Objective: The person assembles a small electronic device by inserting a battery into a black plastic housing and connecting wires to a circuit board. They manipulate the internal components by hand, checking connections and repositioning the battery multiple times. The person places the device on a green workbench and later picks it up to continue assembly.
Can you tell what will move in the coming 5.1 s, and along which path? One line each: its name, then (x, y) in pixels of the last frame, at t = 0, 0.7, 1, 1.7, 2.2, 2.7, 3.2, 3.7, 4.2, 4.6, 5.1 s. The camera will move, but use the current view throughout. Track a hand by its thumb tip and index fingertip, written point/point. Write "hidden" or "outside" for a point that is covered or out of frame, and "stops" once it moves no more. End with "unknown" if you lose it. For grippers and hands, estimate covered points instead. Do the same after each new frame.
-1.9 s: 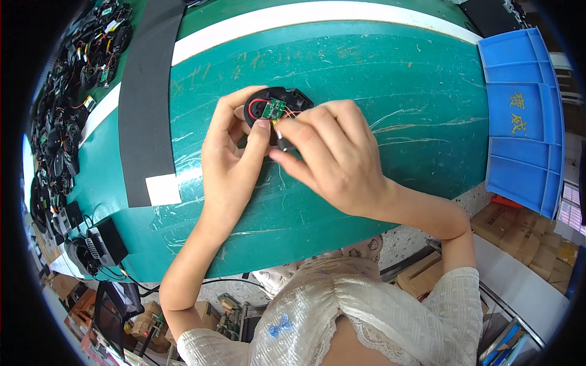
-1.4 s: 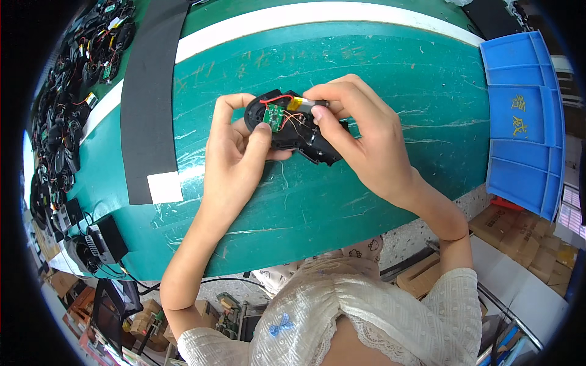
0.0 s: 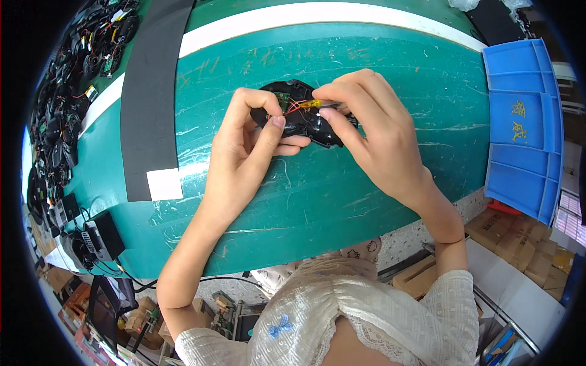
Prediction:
black mouse housing with circuit board: (298, 114) (300, 117) (302, 118) (301, 119) (299, 120) (299, 119) (297, 119) (294, 119) (289, 119) (288, 121) (285, 117)
small silver battery with yellow tape: (322, 104) (308, 96) (311, 98) (308, 94) (306, 101) (306, 100) (306, 99) (302, 101) (299, 101) (295, 104) (287, 98)
left hand: (280, 117)/(278, 107) (291, 124)/(287, 81) (293, 126)/(289, 82) (294, 127)/(292, 83) (292, 129)/(293, 85) (293, 129)/(293, 85) (293, 130)/(294, 86) (293, 132)/(294, 87) (293, 134)/(297, 89) (294, 136)/(297, 90) (293, 128)/(291, 82)
right hand: (327, 115)/(326, 100) (315, 107)/(318, 93) (322, 105)/(324, 93) (322, 103)/(323, 93) (321, 107)/(318, 98) (321, 107)/(320, 97) (318, 108)/(320, 99) (317, 111)/(312, 97) (315, 121)/(310, 100) (309, 117)/(307, 105) (307, 112)/(297, 89)

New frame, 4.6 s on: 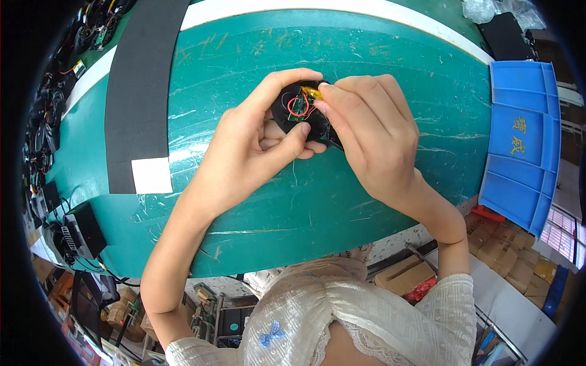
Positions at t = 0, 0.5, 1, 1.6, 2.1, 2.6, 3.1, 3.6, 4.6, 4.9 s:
black mouse housing with circuit board: (300, 112) (299, 107) (314, 104) (313, 99) (308, 101) (312, 99) (314, 101) (305, 103) (309, 106) (311, 110)
small silver battery with yellow tape: (313, 93) (304, 86) (309, 80) (320, 84) (319, 86) (316, 82) (318, 85) (307, 84) stops
left hand: (306, 129)/(314, 78) (306, 120)/(309, 69) (307, 114)/(305, 59) (310, 130)/(311, 65) (310, 131)/(312, 68) (309, 129)/(312, 69) (303, 97)/(312, 69) (299, 103)/(304, 67) (298, 98)/(301, 67) (308, 111)/(308, 71)
right hand: (326, 110)/(328, 96) (322, 104)/(318, 77) (328, 88)/(324, 55) (314, 116)/(305, 97) (315, 116)/(318, 104) (323, 118)/(324, 108) (329, 115)/(328, 103) (323, 124)/(316, 95) (328, 99)/(332, 83) (324, 99)/(329, 88)

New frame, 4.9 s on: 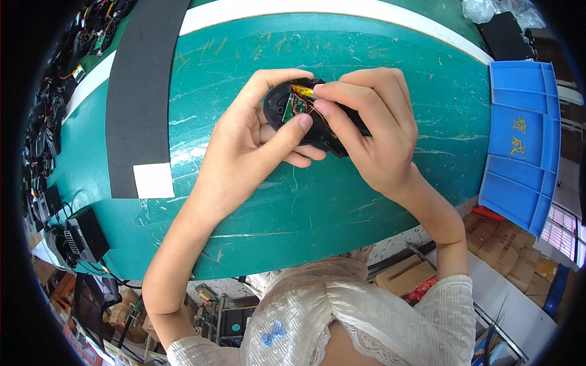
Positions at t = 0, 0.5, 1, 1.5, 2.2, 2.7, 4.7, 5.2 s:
black mouse housing with circuit board: (309, 115) (310, 115) (313, 120) (315, 122) (296, 102) (298, 92) (528, 166) hidden
small silver battery with yellow tape: (306, 91) (306, 94) (298, 97) (301, 101) (257, 74) (268, 67) hidden hidden
left hand: (306, 116)/(306, 76) (290, 96)/(298, 73) (268, 84)/(297, 76) (265, 84)/(296, 80) (227, 69)/(258, 55) (264, 93)/(254, 56) (267, 98)/(271, 60) (286, 107)/(295, 70)
right hand: (322, 104)/(326, 94) (343, 88)/(343, 62) (313, 108)/(302, 87) (312, 118)/(303, 92) (328, 138)/(307, 108) (347, 103)/(326, 98) (537, 162)/(531, 162) (573, 138)/(576, 136)

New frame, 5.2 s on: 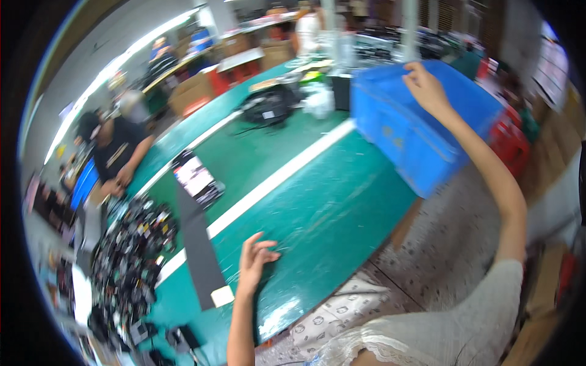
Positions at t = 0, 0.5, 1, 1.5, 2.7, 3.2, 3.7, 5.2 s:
black mouse housing with circuit board: hidden hidden (168, 230) (168, 230) (162, 209) (208, 213) (275, 234) (256, 239)
left hand: (265, 249)/(260, 233) (277, 245)/(280, 233) (274, 248)/(279, 237) (277, 248)/(281, 238) (278, 240)/(284, 231) (232, 232)/(239, 220) (275, 247)/(263, 225) (246, 235)/(237, 233)
right hand: (403, 77)/(407, 68) (205, 180)/(219, 147) (203, 180)/(201, 172) (178, 216)/(181, 210) (166, 215)/(166, 190) (211, 203)/(208, 178) (270, 232)/(256, 217) (265, 236)/(259, 237)

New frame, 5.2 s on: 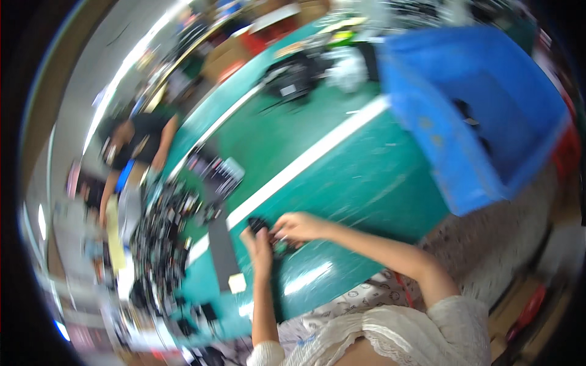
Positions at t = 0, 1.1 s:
left hand: (262, 229)/(255, 225) (265, 233)/(268, 224)
right hand: (278, 233)/(274, 231) (284, 259)/(273, 242)

